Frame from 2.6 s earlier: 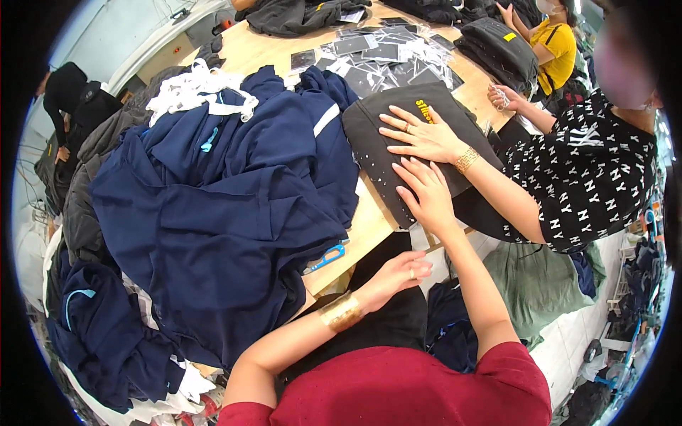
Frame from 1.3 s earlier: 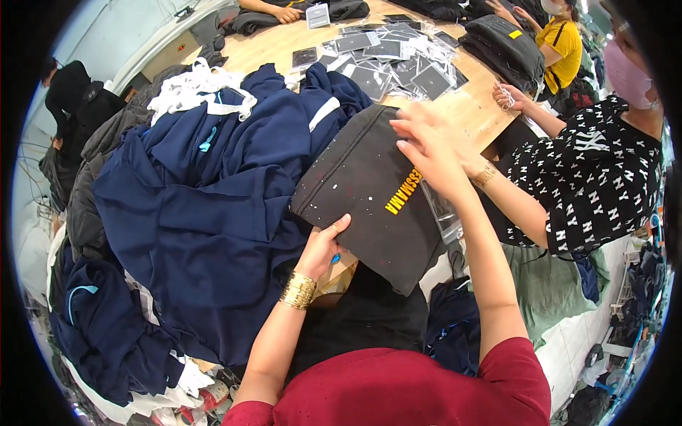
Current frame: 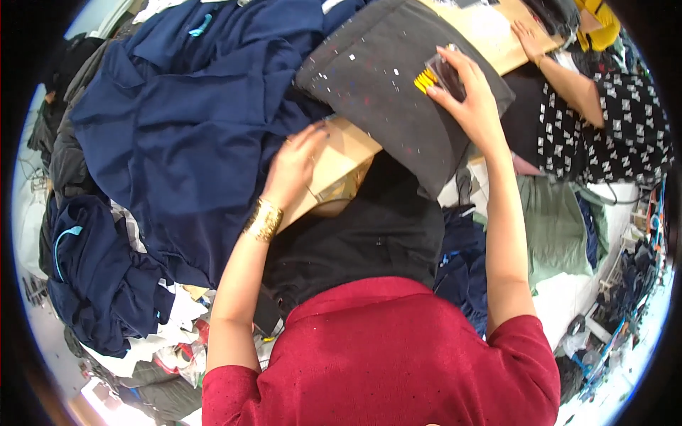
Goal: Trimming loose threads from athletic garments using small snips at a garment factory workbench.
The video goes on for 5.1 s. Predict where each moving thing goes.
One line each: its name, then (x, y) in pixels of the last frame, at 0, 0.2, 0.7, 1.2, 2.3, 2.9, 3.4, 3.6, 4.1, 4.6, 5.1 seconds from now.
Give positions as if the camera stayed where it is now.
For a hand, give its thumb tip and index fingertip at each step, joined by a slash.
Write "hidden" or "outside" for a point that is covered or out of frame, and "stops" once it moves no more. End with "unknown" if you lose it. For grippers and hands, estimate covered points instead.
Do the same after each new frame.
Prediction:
hang tag in clear sleeve: (445, 75) (450, 79) (458, 87) stops
clear plastic bag: hidden hidden hidden hidden hidden hidden hidden (355, 188) (386, 151) (361, 46) (325, 38)
left hand: (316, 149)/(325, 133) (316, 149)/(325, 132) (318, 207)/(320, 173) (323, 207)/(323, 177) (325, 206)/(323, 171) (325, 201)/(324, 169) (319, 201)/(319, 166) (335, 199)/(329, 160) (339, 194)/(361, 132) (298, 88)/(305, 92) (252, 56)/(212, 31)
right hand: (433, 90)/(443, 51) (432, 109)/(435, 84) (324, 161)/(328, 142) (354, 90)/(358, 72) (463, 19)/(440, 11) (498, 35)/(470, 24) (358, 147)/(351, 145) (363, 187)/(365, 193) (479, 7)/(461, 26) (433, 23)/outside (380, 102)/(373, 94)

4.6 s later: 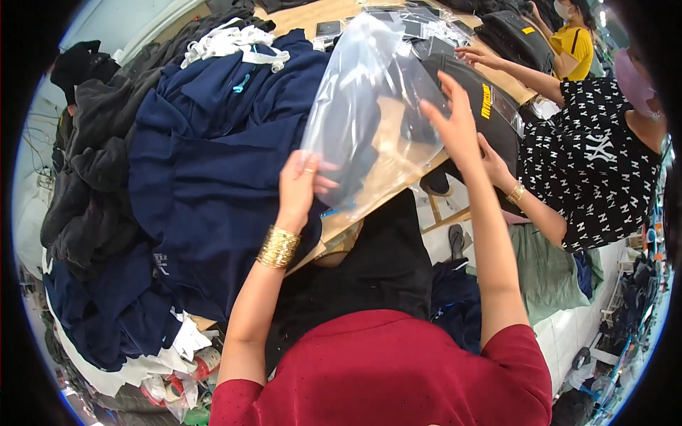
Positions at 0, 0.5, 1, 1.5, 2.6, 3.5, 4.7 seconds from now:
clear plastic bag: (368, 122) (339, 113) (330, 103) (325, 92) (339, 78) (385, 12) (413, 63)
left hand: (316, 156)/(321, 158) (280, 123)/(251, 96) (351, 164)/(347, 156) (351, 133)/(341, 137) (327, 88)/(319, 86) (325, 7)/outside (386, 135)/(392, 121)
right hand: (424, 104)/(442, 76) (380, 168)/(374, 162) (372, 156)/(370, 150) (382, 124)/(384, 120) (416, 48)/(412, 45) outside (390, 135)/(409, 115)

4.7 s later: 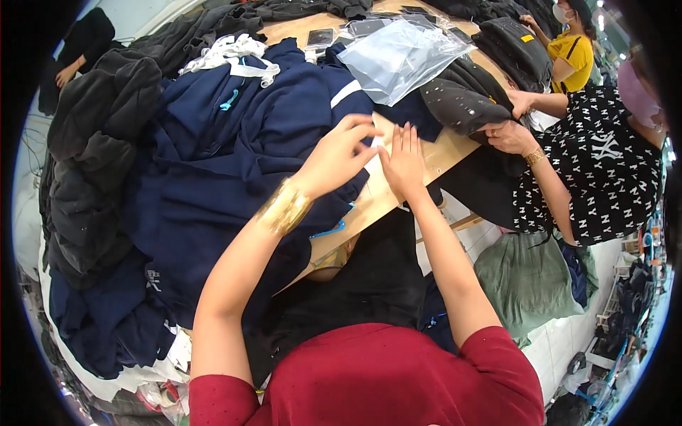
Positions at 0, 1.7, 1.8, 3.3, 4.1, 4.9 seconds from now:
blue thread snips: (329, 229) (354, 217) (350, 219) (525, 112) (354, 212) (402, 214)
navy athletic shirt with light blue collar tape: (224, 224) (224, 224) (224, 224) (229, 234) (280, 256) (275, 260)
left hand: (374, 150)/(381, 135) (161, 248)/(162, 236) (157, 248)/(158, 236) (267, 301)/(257, 297) (257, 261)/(241, 244) (232, 267)/(229, 268)
right hand: (381, 148)/(401, 127) (370, 235)/(361, 212) (360, 235)/(351, 207) (495, 89)/(472, 73) (339, 218)/(344, 200) (385, 202)/(379, 194)

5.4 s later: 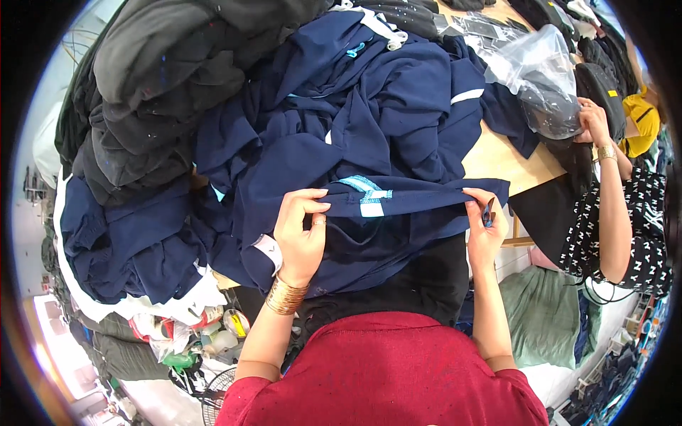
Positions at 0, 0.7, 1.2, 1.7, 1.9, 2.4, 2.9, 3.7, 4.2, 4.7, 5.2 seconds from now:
blue thread snips: (488, 213) (393, 208) (387, 227) (398, 229) (405, 225) (420, 224) (428, 225) (416, 235) (426, 236) (417, 228) (418, 231)
navy athletic shirt with light blue collar tape: (357, 218) (332, 195) (314, 203) (322, 201) (314, 203) (333, 208) (320, 198) (324, 209) (338, 203) (336, 197) (339, 194)
left hand: (318, 210)/(321, 206) (359, 235)/(357, 226) (360, 209)/(370, 211) (373, 218)/(381, 217) (377, 220)/(381, 216) (383, 222)/(383, 213) (383, 217)/(375, 197) (394, 225)/(389, 208) (387, 225)/(377, 203) stops
right hand: (468, 201)/(467, 192) (393, 203)/(384, 189) (385, 226)/(383, 203) (398, 224)/(396, 210) (395, 224)/(400, 212) (411, 217)/(417, 208) (412, 235)/(423, 208) (415, 228)/(413, 219) (412, 240)/(426, 226) (403, 232)/(420, 222) (402, 234)/(420, 228)

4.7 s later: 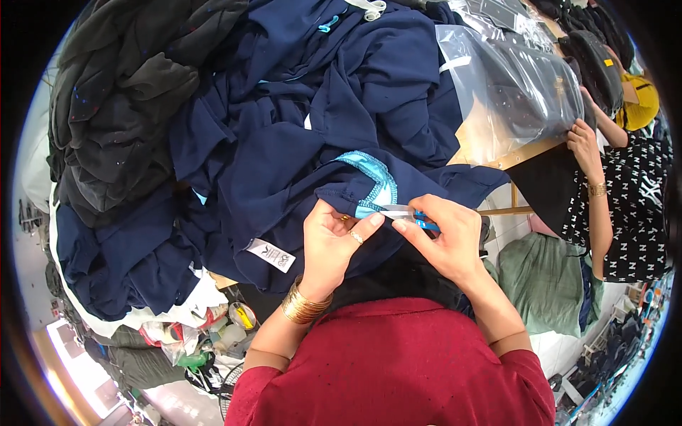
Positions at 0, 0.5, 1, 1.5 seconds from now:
blue thread snips: (411, 216) (412, 219) (496, 190) (433, 192)
navy athletic shirt with light blue collar tape: (320, 192) (322, 188) (351, 199) (316, 190)
left hand: (378, 218)/(366, 190) (378, 222)/(363, 192) (289, 190)/(270, 171) (228, 132)/(218, 123)
right hand: (397, 222)/(414, 209) (396, 224)/(414, 216) (474, 181)/(478, 173) (428, 194)/(432, 176)

